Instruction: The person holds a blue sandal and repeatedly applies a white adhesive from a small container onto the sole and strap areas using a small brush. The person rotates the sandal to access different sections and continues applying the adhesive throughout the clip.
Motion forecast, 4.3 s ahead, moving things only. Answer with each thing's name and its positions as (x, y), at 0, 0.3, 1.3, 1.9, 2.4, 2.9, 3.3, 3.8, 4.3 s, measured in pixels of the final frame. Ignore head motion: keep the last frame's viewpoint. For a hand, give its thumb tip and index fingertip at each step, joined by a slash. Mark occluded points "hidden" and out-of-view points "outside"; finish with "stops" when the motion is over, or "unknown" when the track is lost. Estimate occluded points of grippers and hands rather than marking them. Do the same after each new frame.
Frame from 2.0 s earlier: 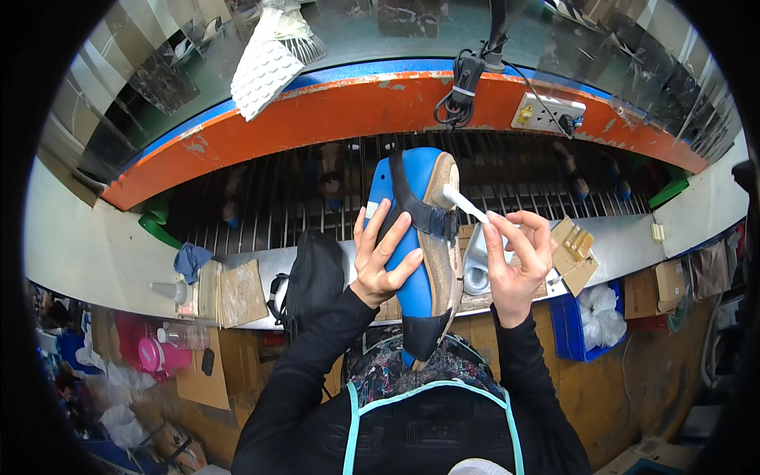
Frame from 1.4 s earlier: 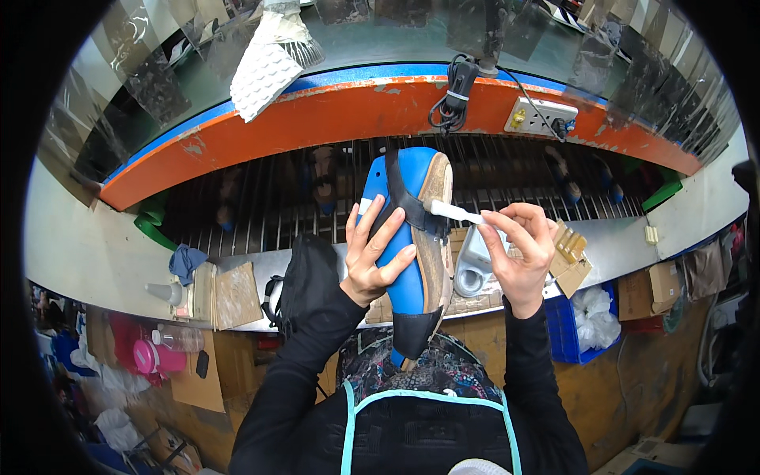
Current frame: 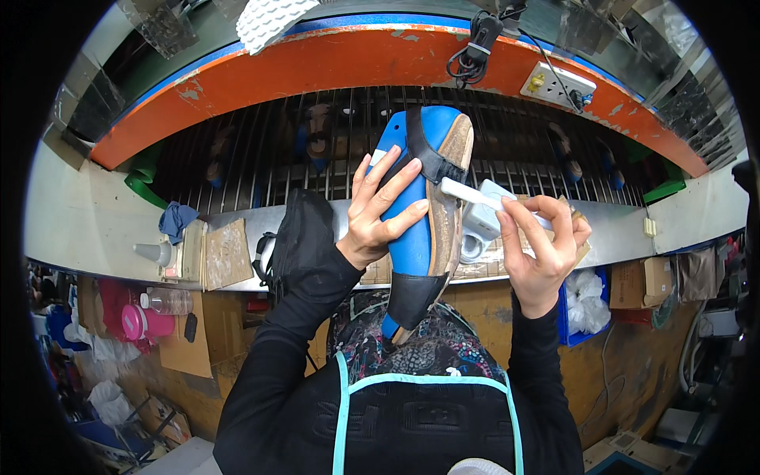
black-strap sandal on blue last: (425, 216) (423, 212) (403, 206) (400, 202) (394, 202) (392, 203) (394, 193) (406, 193) (403, 190)
small white glue brush: (471, 195) (467, 184) (450, 221) (443, 203) (443, 235) (452, 208) (444, 241) (446, 192) (448, 214)
left hand: (426, 215)/(429, 204) (421, 211)/(425, 201) (407, 208)/(400, 195) (407, 205)/(395, 192) (402, 200)/(384, 188) (397, 199)/(368, 177) (400, 192)/(378, 177) (410, 199)/(401, 187) (409, 197)/(396, 181)
right hand: (500, 216)/(508, 201) (498, 208)/(506, 193) (478, 228)/(480, 213) (476, 216)/(481, 200) (473, 241)/(473, 228) (475, 222)/(475, 212) (460, 252)/(462, 239) (472, 210)/(479, 194) (473, 226)/(475, 210)

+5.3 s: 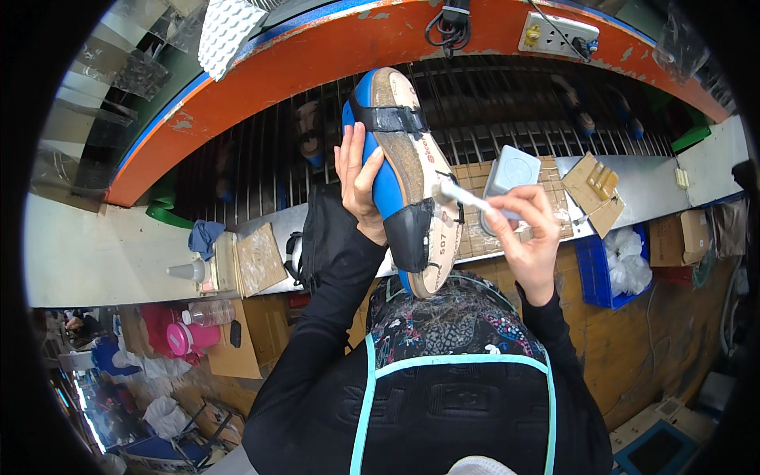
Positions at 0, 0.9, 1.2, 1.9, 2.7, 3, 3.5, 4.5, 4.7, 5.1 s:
black-strap sandal on blue last: (404, 178) (407, 175) (402, 175) (412, 173) (411, 177) (411, 168) (424, 172) (441, 184) (441, 188) (445, 197)
small white glue brush: (465, 197) (461, 207) (459, 190) (471, 217) (467, 213) (469, 195) (471, 200) (473, 164) stops
left hand: (418, 170)/(382, 154) (424, 171)/(391, 147) (417, 172)/(387, 148) (420, 163)/(391, 133) (405, 170)/(390, 139) (403, 164)/(388, 133) (414, 166)/(402, 137) (438, 246)/(448, 200) (438, 255)/(454, 211) (440, 265)/(459, 217)
right hand: (487, 214)/(490, 202) (477, 222)/(479, 210) (479, 207)/(484, 192) (479, 220)/(481, 206) (483, 230)/(486, 216) (485, 211)/(490, 198) (482, 210)/(486, 195) (482, 171)/(482, 154) stops

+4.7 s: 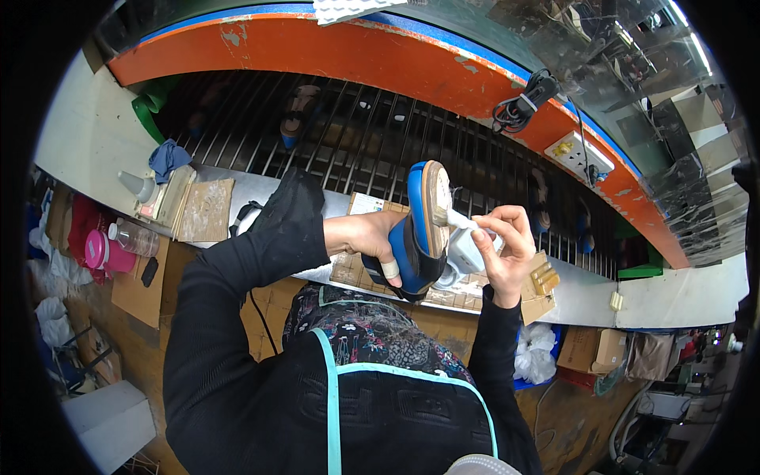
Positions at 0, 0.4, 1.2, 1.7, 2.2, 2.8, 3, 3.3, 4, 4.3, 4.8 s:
black-strap sandal on blue last: (419, 229) (420, 238) (410, 246) (375, 228) (368, 219) (417, 236) (415, 238) (404, 230) (401, 222) stops
small white glue brush: (465, 223) (466, 224) (453, 236) (451, 291) (450, 291) (460, 239) (451, 229) (449, 199) (444, 197) (453, 204) (434, 213)
left hand: (393, 286)/(420, 253) (394, 296)/(421, 260) (390, 297)/(416, 278) (328, 175)/(405, 186) (348, 172)/(407, 212) (401, 200)/(425, 226) (406, 217)/(418, 222) (402, 219)/(407, 209) (399, 193)/(408, 204) (396, 173)/(419, 199) (392, 171)/(412, 189)
right hand: (469, 231)/(476, 218) (472, 231)/(479, 216) (461, 248)/(464, 238) (456, 304)/(458, 304) (455, 296)/(452, 300) (471, 260)/(482, 250) (460, 250)/(470, 238) (459, 223)/(468, 212) (458, 216)/(467, 203) (467, 218)/(475, 208) (444, 233)/(452, 223)

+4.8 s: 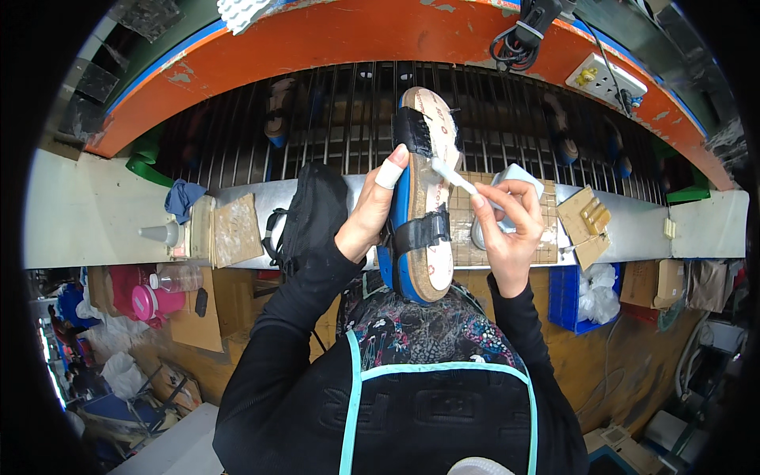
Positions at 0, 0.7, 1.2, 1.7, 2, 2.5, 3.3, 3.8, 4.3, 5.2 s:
black-strap sandal on blue last: (422, 196) (418, 185) (419, 173) (423, 180) (424, 183) (422, 183) (409, 182) (416, 181) (418, 187) (415, 248)
small white glue brush: (457, 179) (454, 189) (454, 211) (462, 195) (466, 193) (455, 233) (452, 234) (452, 216) (460, 235) (439, 237)
left hand: (397, 147)/(429, 156) (397, 138)/(425, 152) (401, 122)/(426, 136) (408, 133)/(430, 145) (409, 133)/(431, 147) (407, 127)/(435, 143) (391, 132)/(412, 141) (401, 128)/(417, 138) (412, 122)/(432, 142) (434, 218)/(465, 238)
right hand: (473, 199)/(480, 187) (474, 203)/(479, 188) (477, 221)/(480, 207) (481, 211)/(488, 196) (486, 210)/(492, 195) (480, 236)/(481, 222) (472, 252)/(476, 239) (474, 234)/(480, 219) (480, 246)/(485, 232) (463, 230)/(458, 214)

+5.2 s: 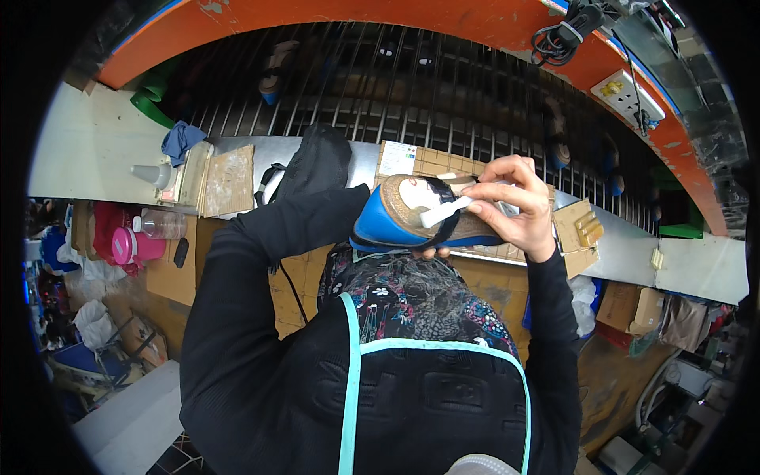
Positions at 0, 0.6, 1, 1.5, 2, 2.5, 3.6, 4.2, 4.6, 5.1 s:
black-strap sandal on blue last: (422, 216) (439, 176) (441, 155) (423, 151) (409, 119) (418, 111) (406, 80) stops
small white glue brush: (445, 210) (453, 180) (486, 138) (479, 173) (536, 191) hidden (580, 180) (512, 254) (492, 237) (492, 238)
black-strap sandal on blue last: (556, 137) (556, 137) (556, 137) (556, 137) (556, 137) hidden (506, 153) (416, 184) (377, 98) (352, 97)
left hand: (442, 192)/(466, 220) (430, 116)/(471, 151) (409, 104)/(444, 135) (405, 133)/(437, 154) (381, 117)/(403, 122) (401, 118)/(420, 133) (474, 153)/(486, 176) (368, 217)/(399, 138) (255, 168)/(314, 67) (313, 175)/(300, 71)
right hand: (469, 208)/(468, 191) (481, 202)/(485, 188) (504, 164)/(512, 157) (490, 193)/(494, 190) (536, 206)/(537, 206) (534, 117)/(544, 113) (513, 162)/(535, 140) (509, 266)/(507, 270) (495, 250)/(499, 250) (497, 245)/(497, 248)

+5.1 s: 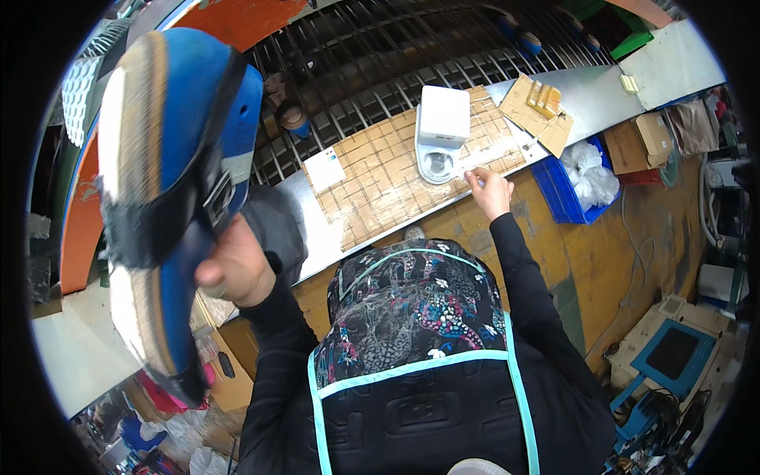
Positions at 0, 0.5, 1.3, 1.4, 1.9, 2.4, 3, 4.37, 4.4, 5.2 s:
small white glue brush: (458, 172) (454, 134) (400, 83) (392, 72) (383, 90) (392, 116) (393, 118) (385, 159) (383, 157) (373, 126)
black-strap sandal on blue last: (172, 202) (357, 183) (357, 165) (349, 162) (340, 171) (346, 180) (346, 181) (321, 191) (323, 192) (326, 168)
left hand: (201, 273)/(153, 201) (342, 167)/(312, 137) (360, 159)/(354, 148) (356, 158)/(348, 149) (349, 163)/(342, 155) (355, 168)/(345, 155) (354, 169)/(344, 157) (338, 179)/(319, 177) (339, 179)/(321, 176) (336, 164)/(332, 155)
right hand: (467, 175)/(470, 178) (479, 154)/(483, 145) (435, 112)/(440, 87) (430, 98)/(435, 74) (426, 104)/(429, 81) (440, 120)/(438, 98) (442, 119)/(440, 98) (422, 177)/(421, 156) (421, 173)/(421, 152) (420, 139)/(424, 117)

